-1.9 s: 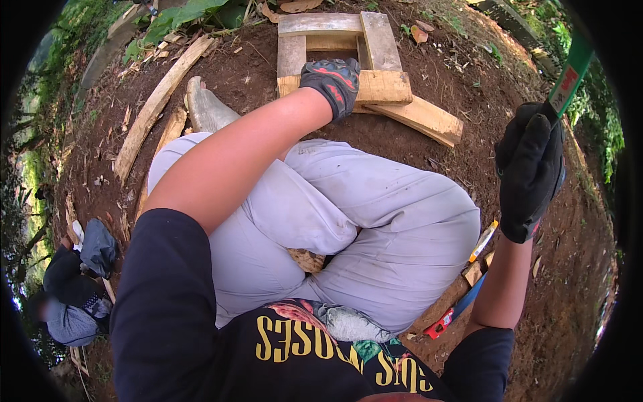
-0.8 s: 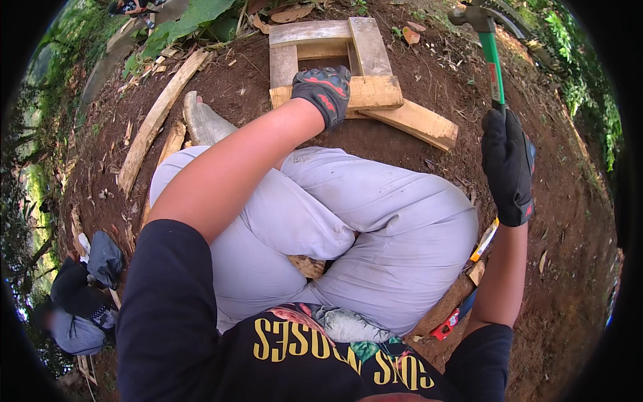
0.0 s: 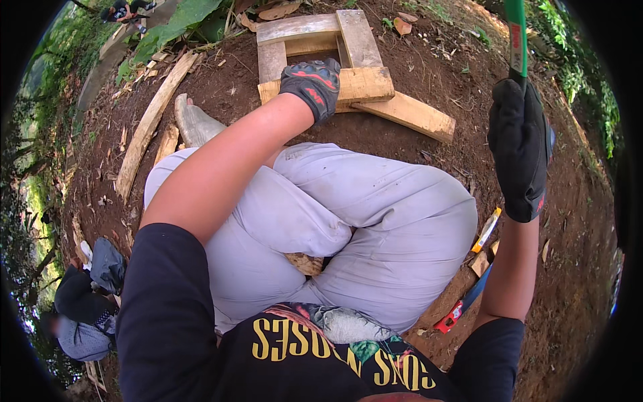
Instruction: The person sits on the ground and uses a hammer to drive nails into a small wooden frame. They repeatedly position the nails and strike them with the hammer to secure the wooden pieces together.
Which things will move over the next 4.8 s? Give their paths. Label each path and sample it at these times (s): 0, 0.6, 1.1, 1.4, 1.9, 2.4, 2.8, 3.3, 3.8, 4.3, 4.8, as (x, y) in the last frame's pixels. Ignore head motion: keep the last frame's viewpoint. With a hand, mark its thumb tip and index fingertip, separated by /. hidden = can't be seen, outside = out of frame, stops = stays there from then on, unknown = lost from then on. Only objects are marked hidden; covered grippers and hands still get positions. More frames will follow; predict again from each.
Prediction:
green-handled claw hammer: (517, 48) (538, 120) (541, 151) (530, 144) (533, 141) (523, 119) (515, 114) (510, 195) (462, 267) (482, 254) (482, 254)
left hand: (323, 91)/(325, 72) (318, 97)/(315, 74) (343, 111)/(326, 66) (349, 104)/(333, 64) (351, 105)/(337, 68) (364, 110)/(341, 73) (361, 114)/(336, 74) (346, 121)/(328, 67) (349, 106)/(335, 61) (347, 95)/(331, 57) (359, 97)/(346, 60)
right hand: (494, 90)/(488, 99) (491, 121)/(472, 138) (493, 135)/(478, 143) (490, 135)/(477, 140) (489, 134)/(474, 138) (486, 131)/(471, 140) (485, 134)/(471, 142) (487, 214)/(483, 220) (441, 273)/(440, 281) (471, 181)/(472, 178) (480, 178)/(481, 178)

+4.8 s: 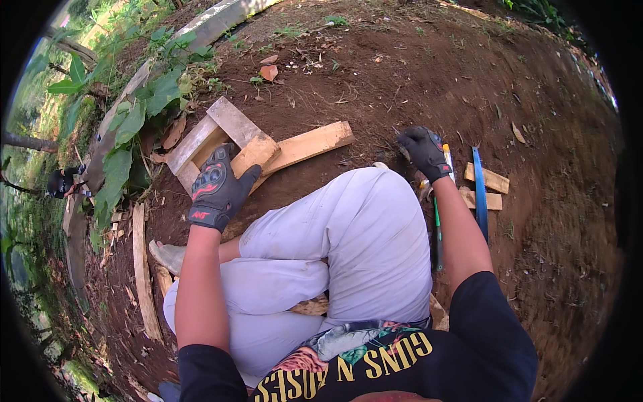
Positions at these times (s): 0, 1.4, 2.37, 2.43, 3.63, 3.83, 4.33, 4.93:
small metal nail: (398, 133) (248, 140) (248, 144) (248, 145) (242, 148) (243, 148) (249, 144) (251, 143)
left hand: (255, 169)/(231, 150) (257, 147)/(255, 145) (256, 152)/(254, 148) (256, 153)/(254, 148) (249, 155)/(243, 151) (251, 157)/(247, 152) (253, 153)/(252, 148) (254, 153)/(253, 147)
right hand: (399, 139)/(402, 137) (296, 125)/(300, 101) (288, 121)/(294, 103) (287, 121)/(293, 104) (280, 121)/(290, 112) (278, 122)/(288, 112) (282, 123)/(290, 106) (280, 122)/(289, 106)

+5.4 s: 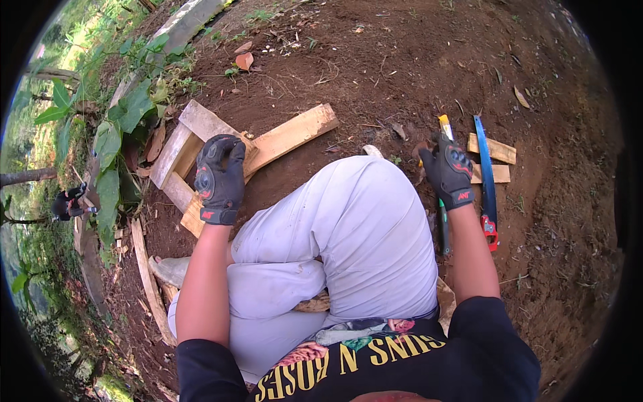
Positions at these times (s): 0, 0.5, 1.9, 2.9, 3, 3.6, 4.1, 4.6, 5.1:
green-handled claw hammer: (443, 213) (455, 188) (279, 139) (283, 108) (282, 107) (272, 113) (272, 134) (271, 134) (263, 116)
left hand: (237, 148)/(234, 145) (251, 139)/(248, 136) (257, 143)/(251, 142) (264, 159)/(225, 128) (265, 159)/(226, 128) (258, 154)/(227, 131) (248, 150)/(242, 145) (252, 150)/(246, 144) (250, 145)/(249, 145)
right hand: (420, 151)/(432, 142) (459, 197)/(463, 198) (335, 134)/(331, 125) (319, 120)/(328, 115) (319, 119)/(327, 114) (304, 127)/(306, 120) (320, 134)/(316, 126) (328, 131)/(319, 122) (323, 131)/(321, 124)

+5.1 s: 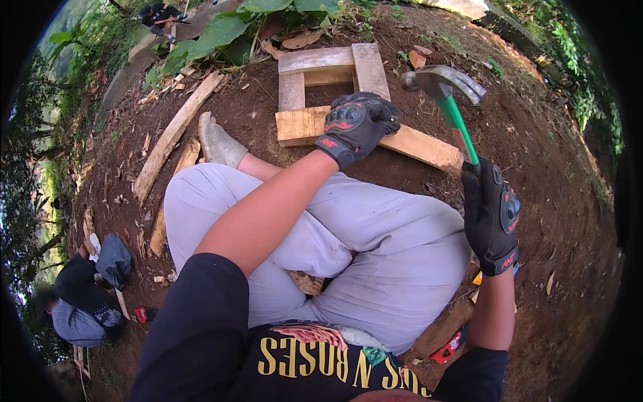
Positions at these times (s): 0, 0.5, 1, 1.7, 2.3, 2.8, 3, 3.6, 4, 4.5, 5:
green-handled claw hammer: (463, 133) (432, 147) (472, 146) (480, 123) (455, 143) (470, 116) (436, 144) (450, 126) (435, 145) (484, 108) (440, 147)
left hand: (393, 126)/(390, 125) (394, 128)/(391, 123) (386, 130)/(379, 98) (332, 117)/(332, 105) (334, 119)/(334, 102) (333, 121)/(333, 104) (335, 121)/(337, 102) (335, 122)/(336, 103) (337, 121)/(339, 103) (333, 121)/(334, 103) (342, 120)/(340, 103)
right hand: (464, 179)/(466, 173) (454, 178)/(455, 172) (467, 181)/(468, 175) (478, 167)/(477, 159) (471, 185)/(474, 167) (474, 167)/(471, 155) (462, 173)/(462, 164) (468, 169)/(467, 163) (455, 175)/(457, 166) (477, 160)/(473, 149) (463, 172)/(463, 169)

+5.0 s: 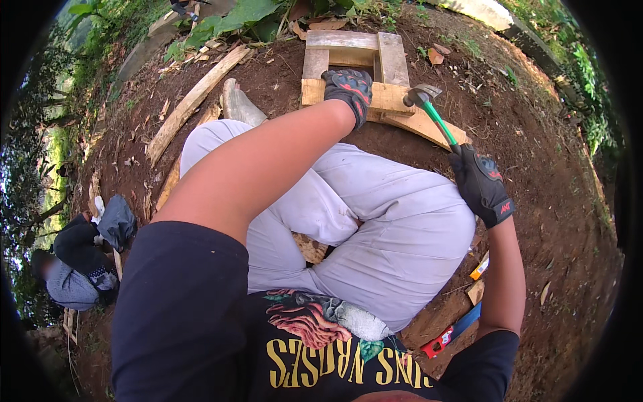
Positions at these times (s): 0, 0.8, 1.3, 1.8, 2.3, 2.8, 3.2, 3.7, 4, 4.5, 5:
green-handled claw hammer: (442, 127) (478, 92) (446, 115) (472, 92) (439, 130) (480, 86) (504, 107) (442, 120) (433, 121) (478, 94) (436, 127)
right hand: (463, 151)/(464, 149) (475, 129)/(477, 127) (471, 145)/(471, 140) (469, 133)/(475, 132) (461, 147)/(465, 149) (466, 127)/(469, 127) (471, 145)/(470, 142) (462, 146)/(469, 147) (454, 140)/(460, 140) (462, 136)/(467, 136) (457, 146)/(464, 149)

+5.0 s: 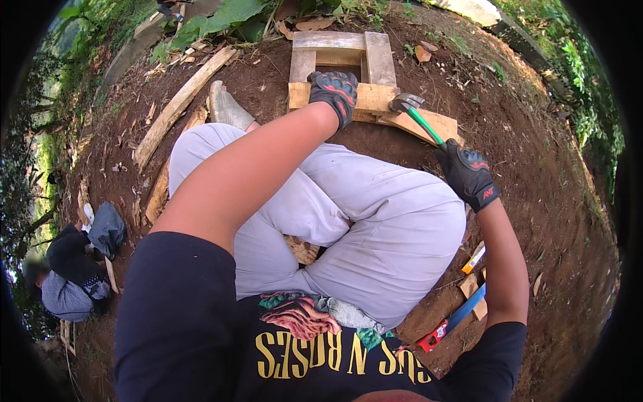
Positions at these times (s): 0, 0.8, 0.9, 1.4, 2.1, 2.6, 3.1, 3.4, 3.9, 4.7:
green-handled claw hammer: (428, 129) (454, 94) (477, 115) (428, 119) (431, 131) (478, 88) (516, 137) (517, 125) (516, 125) (454, 110)
left hand: (339, 102)/(342, 85) (335, 101)/(337, 87) (339, 100)/(341, 87) (339, 101)/(341, 86) (340, 113)/(338, 87) (373, 121)/(357, 83) (366, 116)/(352, 80) (366, 118)/(357, 82) (358, 120)/(347, 77) (317, 128)/(309, 90)
right hand: (449, 148)/(456, 151) (460, 135)/(463, 134) (462, 139)/(465, 139) (448, 144)/(454, 143) (447, 151)/(453, 151) (469, 88)/(452, 99) (510, 128)/(501, 127) (507, 116)/(496, 118) (502, 117)/(491, 122) (454, 126)/(451, 143)

